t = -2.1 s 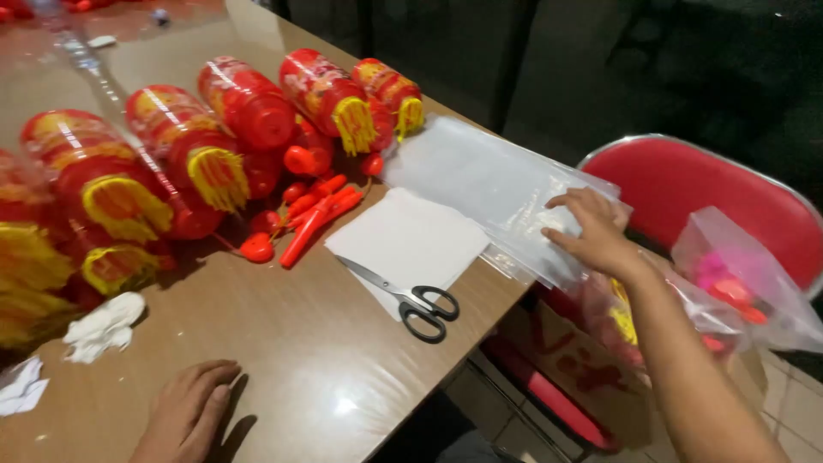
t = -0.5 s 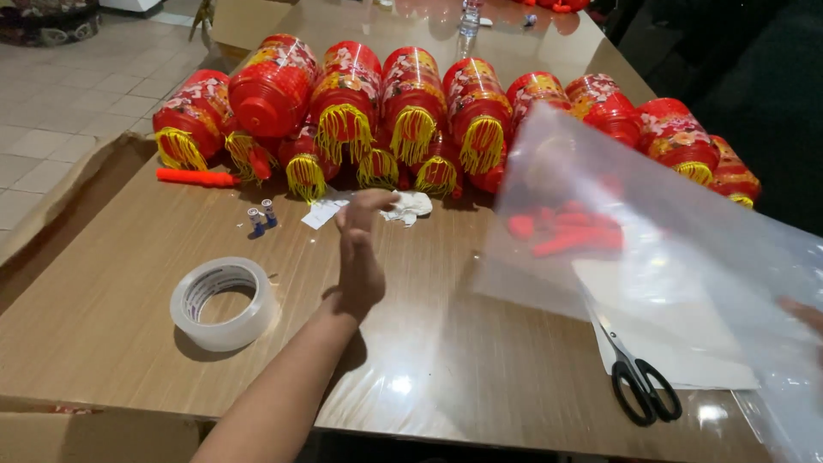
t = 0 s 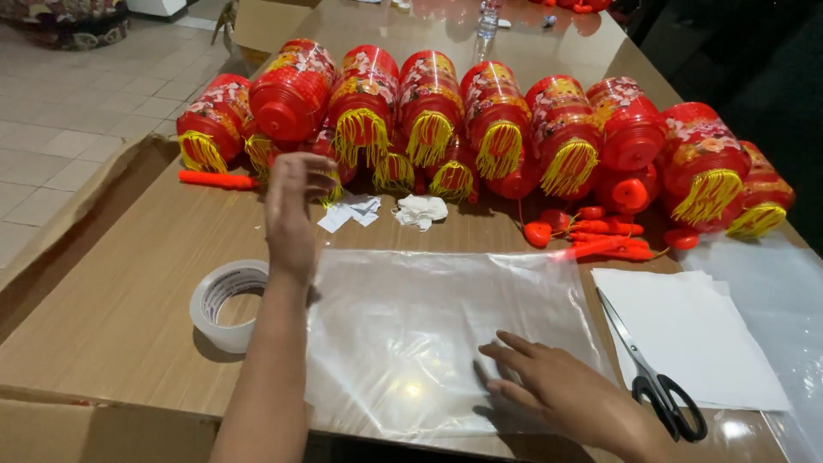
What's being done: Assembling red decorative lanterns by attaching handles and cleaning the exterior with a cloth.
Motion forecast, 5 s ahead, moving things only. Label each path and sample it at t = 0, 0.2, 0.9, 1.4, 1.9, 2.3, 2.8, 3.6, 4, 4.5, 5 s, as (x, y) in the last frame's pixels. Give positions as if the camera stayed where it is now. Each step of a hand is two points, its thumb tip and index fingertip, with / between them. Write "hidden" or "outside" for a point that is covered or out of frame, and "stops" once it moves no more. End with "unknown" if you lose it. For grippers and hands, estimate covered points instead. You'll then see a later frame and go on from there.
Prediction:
clear plastic bag: (444, 337) (449, 345) (452, 337) (447, 328) (449, 346) (452, 331) (461, 331) (476, 331) stops
red lantern handle stick: (594, 247) (594, 247) (594, 247) (597, 247) (578, 234) stops
black-handled scissors: (644, 368) (644, 368) (644, 368) (644, 368) (644, 368) (644, 368) (644, 368) (645, 344) (647, 345) (660, 359) (660, 359)
left hand: (302, 172)/(329, 168) (412, 276)/(422, 247) (424, 279)/(431, 247) (479, 368)/(463, 346) (489, 388)/(483, 359) (474, 346)/(479, 313) (447, 344)/(453, 303) (471, 354)/(475, 321) (472, 355)/(476, 322) (486, 355)/(489, 321) (489, 320)/(490, 305)
right hand: (492, 384)/(479, 353) (463, 367)/(449, 336) (444, 314)/(445, 274) (542, 249)/(557, 253) (535, 237)/(557, 225) (494, 312)/(502, 286) (539, 306)/(537, 278) (645, 342)/(647, 324) (650, 340)/(648, 324) (566, 313)/(568, 301) (518, 305)/(515, 291)

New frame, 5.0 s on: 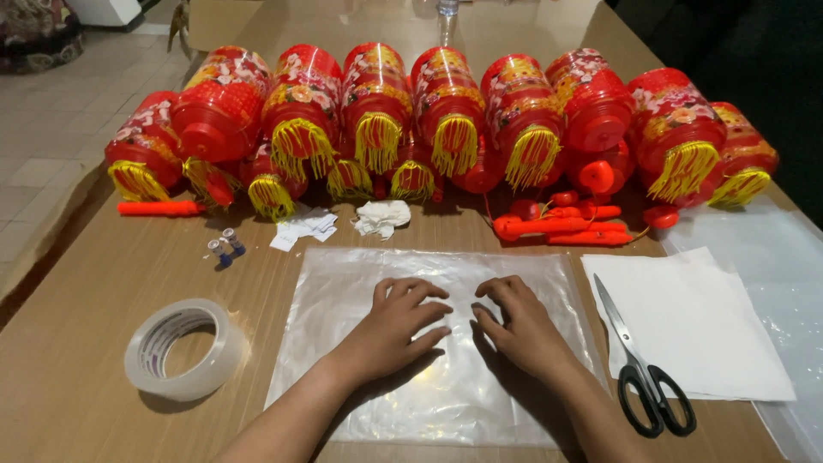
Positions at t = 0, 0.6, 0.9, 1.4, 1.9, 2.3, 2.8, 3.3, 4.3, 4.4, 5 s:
red lantern with yellow tassel: (221, 104) (221, 104) (221, 104) (223, 97) (201, 67) (227, 79) (271, 97) (334, 125) (321, 257) (313, 259) (313, 259)
red lantern handle stick: (159, 208) (159, 208) (159, 208) (159, 208) (159, 208) (166, 220) (344, 302) (480, 305) (459, 306) (463, 307) (472, 302)
small red handle cap: hidden hidden hidden hidden hidden hidden (345, 272) (458, 306) (423, 312) hidden hidden
left hand: (446, 331)/(448, 313) (370, 258)/(369, 244) (191, 122)/(171, 112) (232, 97)/(164, 91) (171, 51)/(144, 73) (79, 6)/(76, 22) (200, 83)/(120, 44) (358, 237)/(229, 164) (404, 313)/(387, 266) (440, 326)/(434, 291) (437, 300)/(425, 321)
right hand: (478, 311)/(476, 295) (453, 318)/(453, 308) (451, 323)/(454, 310) (459, 322)/(460, 306) (460, 320)/(461, 304) (457, 324)/(459, 308) (410, 347)/(423, 263) (478, 344)/(461, 339) (455, 332)/(449, 320) (462, 336)/(460, 330) (475, 333)/(463, 309)

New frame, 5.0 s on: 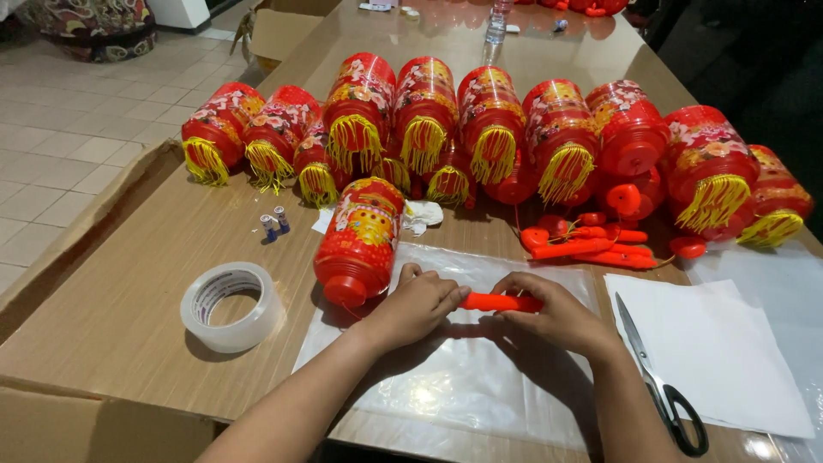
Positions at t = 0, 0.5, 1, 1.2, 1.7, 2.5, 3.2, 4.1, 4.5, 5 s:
red lantern handle stick: (496, 302) (491, 305) (483, 301) (486, 304) (491, 303) (491, 312) (493, 309) (520, 307) stops
pair of blue and white batteries: (274, 224) (274, 224) (274, 224) (274, 224) (274, 224) (274, 224) (274, 224) (274, 224) (274, 224) (282, 194)
left hand: (469, 288)/(454, 309) (465, 282)/(443, 306) (461, 280)/(438, 307) (462, 282)/(440, 308) (469, 308)/(469, 289) (474, 292)/(452, 309) (466, 292)/(455, 304) (434, 271)/(440, 260) (286, 177)/(277, 166) (295, 221)/(281, 205)
right hand: (501, 324)/(491, 301) (499, 325)/(493, 308) (486, 316)/(480, 303) (485, 327)/(484, 308) (486, 325)/(483, 300) (477, 331)/(472, 305) (484, 323)/(476, 300) (500, 299)/(498, 267) (498, 287)/(505, 268) (495, 293)/(505, 255)

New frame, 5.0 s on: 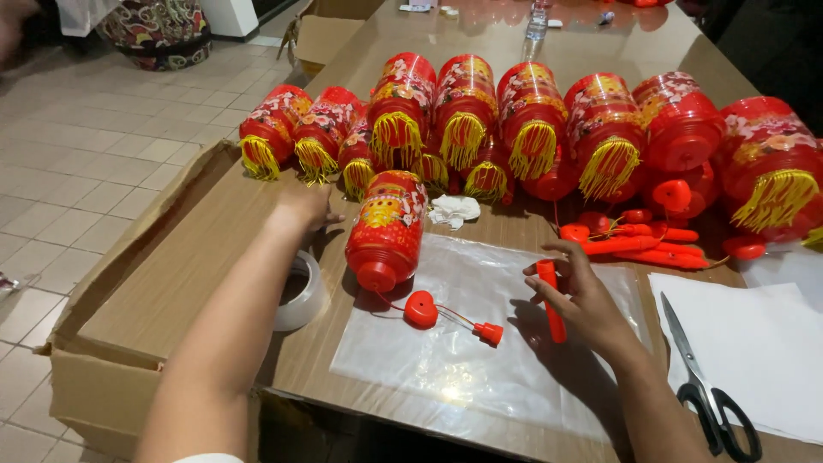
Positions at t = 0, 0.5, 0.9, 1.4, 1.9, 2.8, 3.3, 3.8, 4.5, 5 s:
red lantern handle stick: (552, 300) (544, 283) (549, 278) (540, 286) (529, 285) (563, 288) (526, 302) (526, 298) (521, 287) (526, 286)
pair of blue and white batteries: (333, 182) (343, 151) (507, 240) (507, 270) (507, 261) (544, 252) hidden hidden hidden hidden
small red handle cap: (489, 333) (489, 333) (489, 333) (489, 333) (489, 333) (490, 334) (497, 294) (495, 289) (492, 268) (494, 268)
left hand: (340, 213)/(327, 198) (360, 161)/(343, 158) (519, 238)/(507, 225) (519, 280)/(506, 267) (510, 247)/(511, 232) (490, 352)/(494, 329) (500, 308)/(508, 292) (502, 304)/(511, 286) (500, 290)/(508, 271) (500, 285)/(509, 265)
right hand: (532, 284)/(543, 247) (528, 290)/(539, 265) (530, 285)/(529, 256) (519, 293)/(517, 263) (514, 293)/(513, 263) (542, 269)/(542, 249) (517, 318)/(513, 293) (523, 313)/(515, 285) (524, 319)/(532, 294) (529, 301)/(526, 279)

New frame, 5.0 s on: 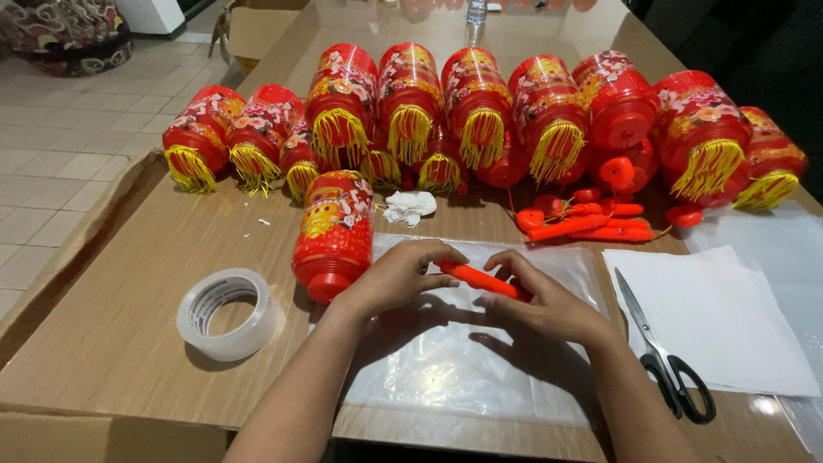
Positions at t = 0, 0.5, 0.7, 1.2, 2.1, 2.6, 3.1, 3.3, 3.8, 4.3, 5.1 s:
red lantern handle stick: (486, 282) (486, 275) (478, 271) (477, 266) (490, 265) (482, 270) (487, 273) (485, 274) (479, 271) (479, 280) (480, 281)
left hand: (459, 284)/(466, 262) (453, 279)/(463, 260) (454, 277)/(461, 258) (453, 274)/(459, 252) (460, 268)/(462, 247) (460, 264)/(461, 249) (468, 280)/(472, 260) (466, 281)/(469, 261) (464, 277)/(461, 265) (464, 283)/(461, 264) (464, 287)/(460, 267)
right hand: (490, 296)/(485, 274) (488, 301)/(492, 278) (498, 270)/(494, 280) (498, 269)/(493, 269) (497, 275)/(499, 260) (499, 264)/(486, 286) (506, 249)/(508, 298) (502, 250)/(505, 300) (502, 255)/(501, 289) (481, 291)/(465, 281) (480, 290)/(468, 280)

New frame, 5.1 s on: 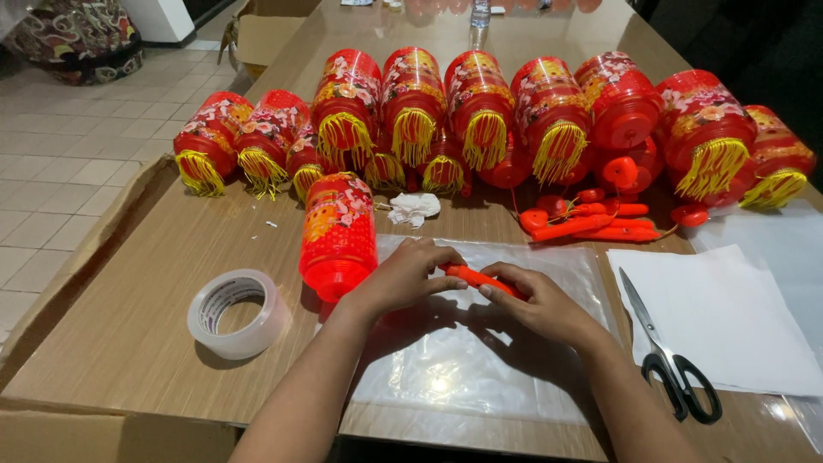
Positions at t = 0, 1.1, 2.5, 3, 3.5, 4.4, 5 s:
left hand: (467, 287)/(463, 267) (469, 290)/(463, 272) (466, 284)/(461, 270) (457, 248)/(437, 275) (471, 266)/(456, 259) (464, 276)/(458, 262) (460, 268)/(448, 272)
right hand: (482, 289)/(471, 280) (480, 295)/(474, 293) (478, 293)/(474, 297) (475, 296)/(466, 272) (480, 292)/(473, 267) stops

